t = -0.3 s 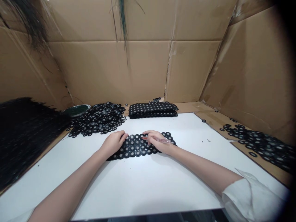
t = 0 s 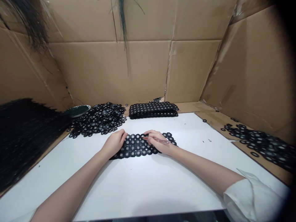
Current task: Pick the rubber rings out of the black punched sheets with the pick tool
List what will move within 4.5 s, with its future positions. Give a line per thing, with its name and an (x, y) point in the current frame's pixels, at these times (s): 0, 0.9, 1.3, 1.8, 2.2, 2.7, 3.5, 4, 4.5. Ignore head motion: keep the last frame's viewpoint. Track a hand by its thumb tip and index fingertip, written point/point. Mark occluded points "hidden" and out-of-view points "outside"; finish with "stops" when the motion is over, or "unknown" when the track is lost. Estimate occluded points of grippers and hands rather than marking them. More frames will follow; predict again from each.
reddish pick tool: (157, 140) (155, 142) (153, 146) (157, 141) (157, 142) (156, 144) (154, 145) (157, 143) (154, 149)
left hand: (127, 133)/(125, 139) (129, 132)/(130, 134) (138, 137)/(138, 139) (136, 137)/(137, 139) (137, 142)/(135, 141) (137, 142)/(136, 143) (140, 143)/(136, 141) (139, 145)/(136, 145) (137, 146)/(136, 139)
right hand: (150, 137)/(150, 146) (147, 137)/(148, 147) (144, 140)/(145, 144) (149, 140)/(151, 148) (149, 141)/(151, 149) (148, 142)/(150, 149) (146, 141)/(149, 146) (149, 143)/(152, 150) (146, 146)/(147, 149)

